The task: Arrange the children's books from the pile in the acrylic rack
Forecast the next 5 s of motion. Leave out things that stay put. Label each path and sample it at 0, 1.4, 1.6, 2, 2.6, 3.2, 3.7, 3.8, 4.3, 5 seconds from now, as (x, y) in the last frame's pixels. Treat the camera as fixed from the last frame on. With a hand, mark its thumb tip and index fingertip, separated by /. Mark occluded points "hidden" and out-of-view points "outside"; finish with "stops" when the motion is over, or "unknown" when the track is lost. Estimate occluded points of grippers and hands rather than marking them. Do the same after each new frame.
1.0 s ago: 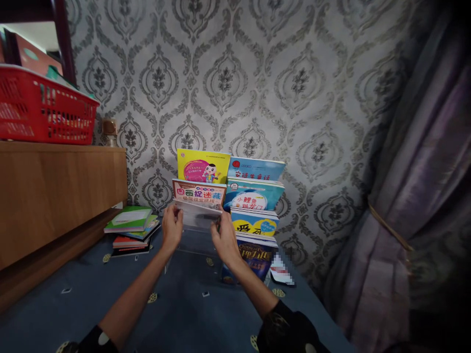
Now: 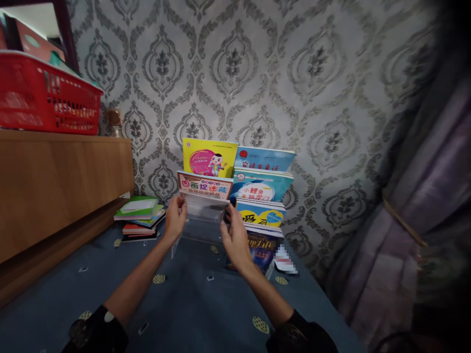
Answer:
green picture book: (138, 206) (138, 207) (139, 207) (141, 217) (128, 255) (126, 286) (127, 318) (135, 324) (180, 349) (178, 352)
left hand: (184, 204)/(186, 203) (142, 215)/(145, 215) (141, 215)/(143, 215) (134, 237)/(143, 221) (120, 285)/(135, 266) (130, 266)/(133, 252) (138, 290)/(141, 271) (145, 295)/(146, 274) (181, 316)/(175, 288) (202, 306)/(201, 281)
right hand: (223, 221)/(226, 203) (206, 304)/(199, 292) (207, 303)/(199, 293) (205, 303)/(198, 293) (204, 303)/(196, 296) (202, 305)/(192, 299) (201, 305)/(192, 295) (201, 305)/(193, 293) (218, 325)/(209, 306) (216, 334)/(208, 319)

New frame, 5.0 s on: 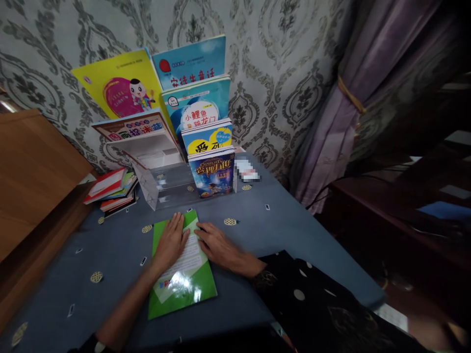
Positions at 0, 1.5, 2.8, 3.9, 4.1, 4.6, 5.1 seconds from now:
left hand: (188, 230)/(184, 216) (196, 227)/(204, 220) (195, 254)/(207, 245) (192, 293)/(205, 280) (183, 261)/(193, 246) (168, 227)/(176, 221) (159, 219)/(172, 218)
right hand: (199, 241)/(191, 236) (200, 222)/(193, 216) (196, 225)/(190, 218) (197, 230)/(190, 220) (197, 230)/(190, 221) (194, 230)/(187, 225) (159, 245)/(157, 238)

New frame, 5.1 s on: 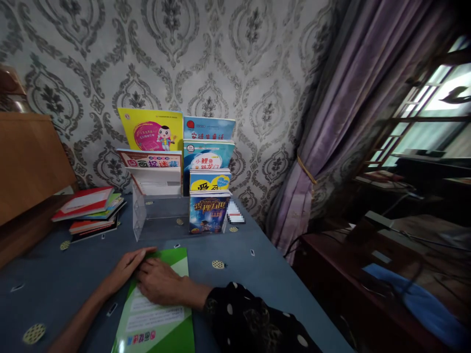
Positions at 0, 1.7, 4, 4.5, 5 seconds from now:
green picture book: (158, 299) (158, 299) (158, 299) (168, 322) (166, 281)
left hand: (147, 250)/(157, 251) (153, 262)/(160, 259) (153, 309)/(161, 283) (158, 327)/(165, 294) (131, 282)/(141, 256)
right hand: (135, 285)/(134, 275) outside unknown

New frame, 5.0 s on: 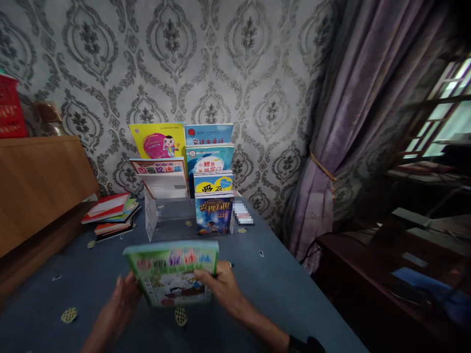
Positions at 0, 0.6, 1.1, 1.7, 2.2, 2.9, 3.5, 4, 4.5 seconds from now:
green picture book: (174, 276) (180, 300) stops
left hand: (144, 274)/(153, 253) (164, 284)/(160, 261) (185, 270)/(181, 251) (202, 285)/(206, 257) outside/(221, 306) outside/(206, 343) (171, 312)/(176, 281) (173, 274)/(176, 254) (172, 274)/(172, 253)
right hand: (193, 267)/(186, 273) (199, 287)/(194, 264) (200, 281)/(195, 260) (201, 267)/(204, 249) (200, 267)/(199, 254) (194, 286)/(192, 266) (194, 287)/(192, 267) (179, 282)/(177, 262) (187, 270)/(194, 250)

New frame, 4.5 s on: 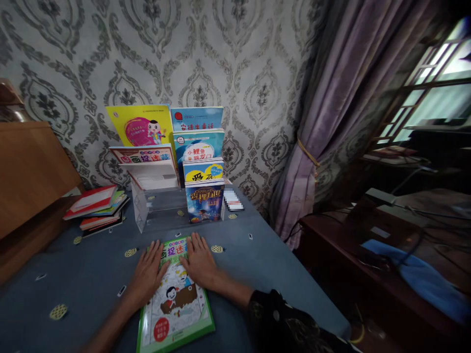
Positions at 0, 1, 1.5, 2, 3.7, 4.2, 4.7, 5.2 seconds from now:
green picture book: (174, 289) (170, 289) (169, 289) (169, 285) (163, 245) (157, 242) (142, 179) (137, 152)
left hand: (166, 262)/(165, 243) (151, 250)/(149, 244) (152, 256)/(151, 251) unknown
right hand: (180, 258)/(187, 238) (177, 321)/(184, 279) (176, 325)/(183, 280) (188, 302)/(189, 266) (189, 265)/(186, 248) (186, 259)/(178, 250) (172, 190)/(167, 193) (168, 160)/(164, 159)

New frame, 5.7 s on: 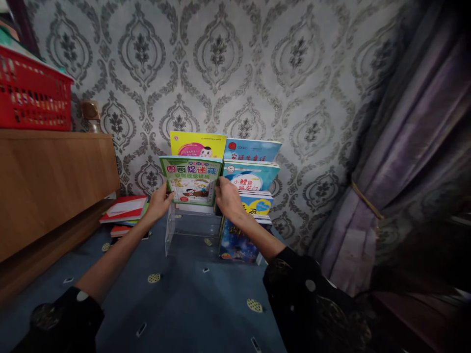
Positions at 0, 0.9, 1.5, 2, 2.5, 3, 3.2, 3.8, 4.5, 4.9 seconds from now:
green picture book: (191, 181) (195, 190) stops
red and white book: (125, 208) (125, 208) (125, 208) (125, 208) (125, 208) (125, 208) (125, 208) (125, 207) (126, 207) (128, 220)
left hand: (174, 192)/(175, 187) (175, 193)/(173, 185) (175, 188)/(174, 184) (175, 190)/(175, 185) (174, 190)/(175, 185) (173, 189)/(174, 182) (163, 197)/(165, 187) (132, 218)/(133, 215) (134, 218)/(136, 221) (136, 227)/(133, 228)
right hand: (219, 188)/(213, 185) (221, 185)/(216, 176) (220, 181)/(214, 181) (221, 185)/(214, 184) (221, 186)/(213, 186) (221, 187)/(213, 188) (223, 192)/(218, 182) (194, 298)/(186, 291) (194, 293)/(186, 293) (194, 293)/(186, 293)

